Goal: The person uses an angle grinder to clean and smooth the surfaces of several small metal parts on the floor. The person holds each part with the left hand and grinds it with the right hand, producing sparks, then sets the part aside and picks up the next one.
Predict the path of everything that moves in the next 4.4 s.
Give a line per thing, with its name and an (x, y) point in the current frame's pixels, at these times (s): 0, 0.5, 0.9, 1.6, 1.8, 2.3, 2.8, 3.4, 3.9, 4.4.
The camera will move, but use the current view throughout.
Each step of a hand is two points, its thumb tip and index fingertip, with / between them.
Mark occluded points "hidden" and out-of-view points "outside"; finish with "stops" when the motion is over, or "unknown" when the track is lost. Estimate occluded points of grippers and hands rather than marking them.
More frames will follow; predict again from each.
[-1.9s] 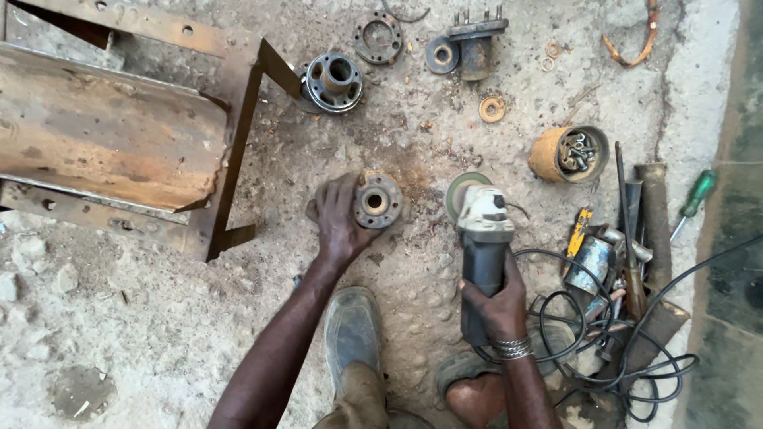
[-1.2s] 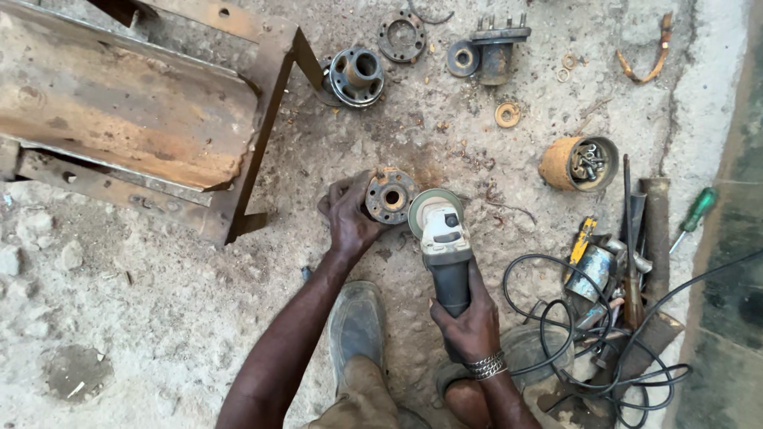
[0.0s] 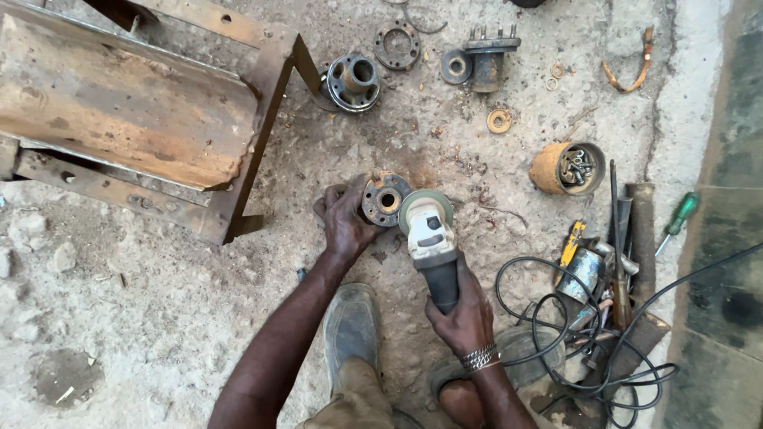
angle grinder: (435, 259) (438, 228) (441, 243) (440, 229) (437, 218) (457, 259) (454, 252) (444, 208) (452, 240) (456, 226)
left hand: (398, 225)/(366, 176) (398, 223)/(367, 174) (398, 225)/(367, 174) (397, 227)/(369, 177) (394, 225)/(369, 172) (404, 241)/(364, 178) (387, 227)/(380, 171) (400, 227)/(377, 173) stops
right hand: (431, 297)/(464, 245) (436, 267)/(466, 211) (430, 283)/(464, 235) (435, 273)/(460, 221) (431, 258)/(461, 200) (443, 305)/(475, 257) (440, 295)/(478, 244) (447, 251)/(472, 191) (453, 283)/(481, 222) (451, 269)/(477, 214)

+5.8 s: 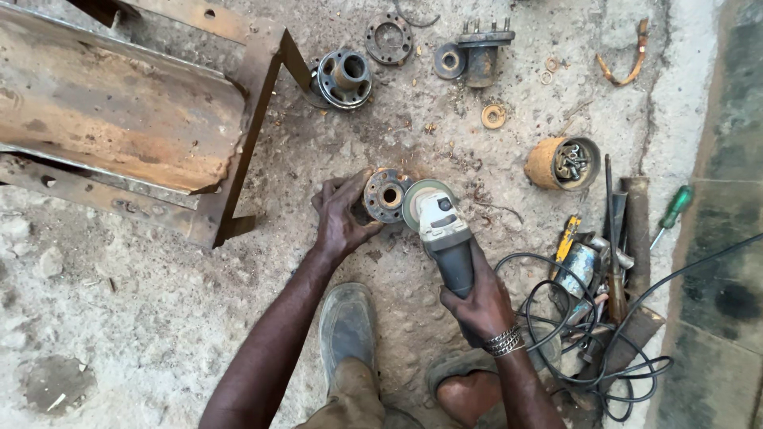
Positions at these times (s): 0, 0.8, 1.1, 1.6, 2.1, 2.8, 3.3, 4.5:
angle grinder: (448, 244) (450, 262) (459, 249) (449, 234) (436, 202) (431, 192) (464, 248) (452, 222)
left hand: (390, 226)/(370, 173) (390, 219)/(381, 168) (367, 207)/(378, 160) (411, 216)/(378, 176) (408, 221)/(373, 174) (407, 220)/(374, 173) (400, 227)/(377, 168) (400, 225)/(370, 170)
right hand: (444, 294)/(475, 230) (442, 307)/(467, 255) (446, 297)/(477, 247) (442, 284)/(475, 223) (449, 247)/(466, 188) (448, 232)/(457, 169) (461, 299)/(489, 241) (448, 273)/(478, 211)

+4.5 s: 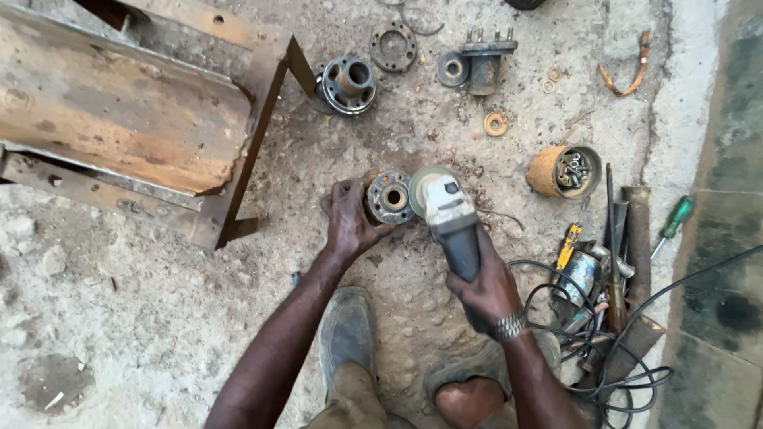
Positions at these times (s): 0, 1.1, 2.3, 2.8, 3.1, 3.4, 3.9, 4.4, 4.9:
angle grinder: (454, 226) (447, 205) (448, 246) (442, 206) (451, 246) (447, 216) (453, 245) (448, 253) (452, 217)
left hand: (402, 229)/(373, 173) (404, 230)/(370, 176) (404, 223)/(377, 183) (399, 224)/(377, 179) (401, 222)/(374, 176) (397, 224)/(372, 177) (402, 228)/(369, 176) (387, 225)/(374, 174) (381, 228)/(375, 175)
right hand: (449, 278)/(480, 217) (441, 257)/(474, 195) (437, 299)/(477, 240) (445, 253)/(473, 186) (452, 295)/(483, 231) (449, 267)/(480, 202) (448, 298)/(472, 237) (436, 300)/(467, 246) (437, 266)/(477, 212)

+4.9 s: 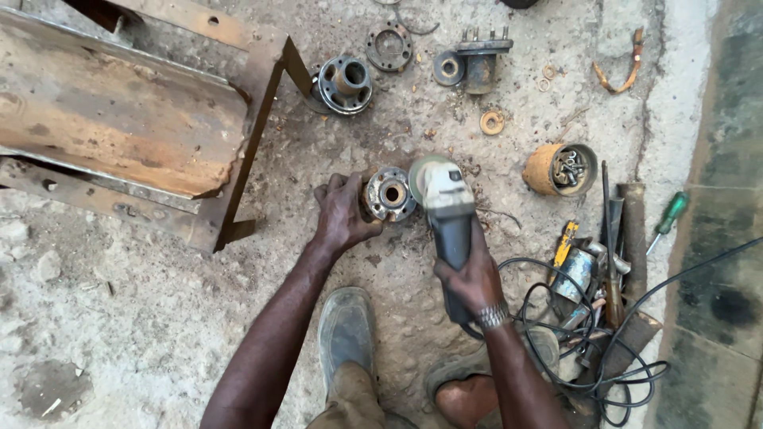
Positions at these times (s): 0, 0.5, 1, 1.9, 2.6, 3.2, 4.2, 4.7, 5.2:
angle grinder: (449, 216) (451, 226) (466, 249) (442, 239) (442, 243) (458, 240) (415, 202) (444, 225) (429, 235)
left hand: (379, 227)/(371, 175) (382, 225)/(373, 172) (399, 230)/(363, 174) (379, 222)/(375, 170) (379, 222)/(376, 171) (391, 222)/(373, 175) (387, 223)/(367, 186) stops
right hand: (435, 265)/(474, 210) (435, 276)/(475, 223) (445, 295)/(473, 248) (429, 285)/(467, 229) (427, 284)/(465, 237) (439, 281)/(466, 240) (411, 246)/(444, 191) (426, 269)/(456, 221) (420, 281)/(456, 228)

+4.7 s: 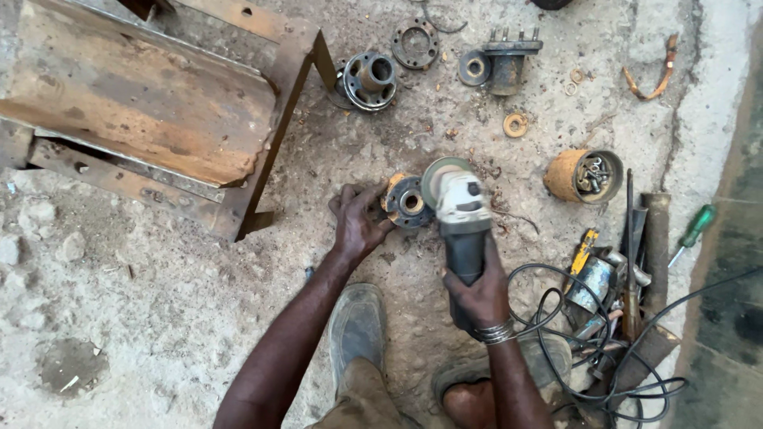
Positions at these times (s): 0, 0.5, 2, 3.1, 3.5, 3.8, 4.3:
angle grinder: (464, 229) (447, 238) (456, 241) (449, 240) (454, 254) (445, 254) (546, 265)
rusty flanged hub: (409, 201) (405, 201) (406, 202) (405, 201) (407, 202) (403, 199) (444, 180)
left hand: (402, 224)/(386, 186) (400, 226)/(386, 184) (404, 226)/(385, 185) (401, 226)/(385, 188) (401, 227)/(384, 187) (399, 225)/(384, 186) (437, 199)/(423, 160)
right hand: (443, 273)/(476, 226) (436, 283)/(476, 232) (441, 284)/(480, 233) (442, 288)/(478, 232) (444, 293)/(478, 239) (442, 296)/(476, 237) (513, 297)/(551, 265)

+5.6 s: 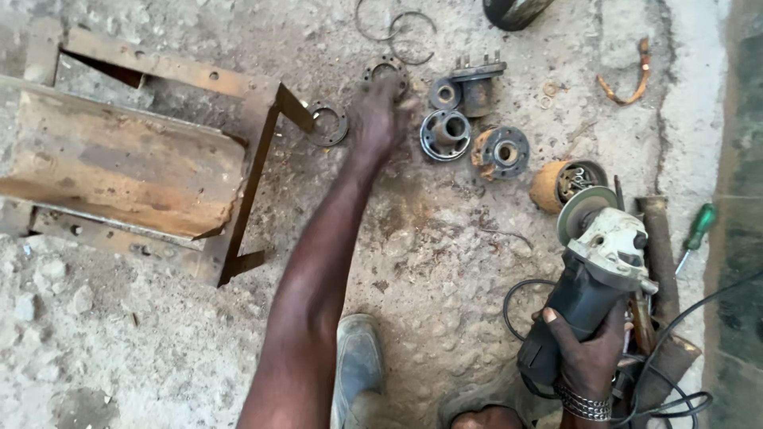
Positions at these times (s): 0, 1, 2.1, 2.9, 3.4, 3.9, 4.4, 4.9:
angle grinder: (590, 280) (450, 278) (393, 247) (386, 236) (417, 224) (430, 245) (456, 258) (403, 258)
flat metal ring with bolt holes: (385, 75) (391, 238) (363, 242) (363, 242) (363, 242) (358, 263) (362, 270) (341, 283)
left hand: (408, 113)/(404, 84) (381, 252)/(372, 229) (359, 312)/(351, 291) (364, 335)/(359, 317) (181, 387)/(177, 361) (370, 293)/(361, 267) (375, 288)/(360, 277) (275, 359)/(291, 306)
right hand: (546, 314)/(588, 285) (435, 324)/(469, 273) (387, 293)/(417, 239) (385, 277)/(407, 221) (401, 253)/(422, 217) (413, 278)/(437, 230) (431, 302)/(462, 242) (402, 299)/(424, 243)

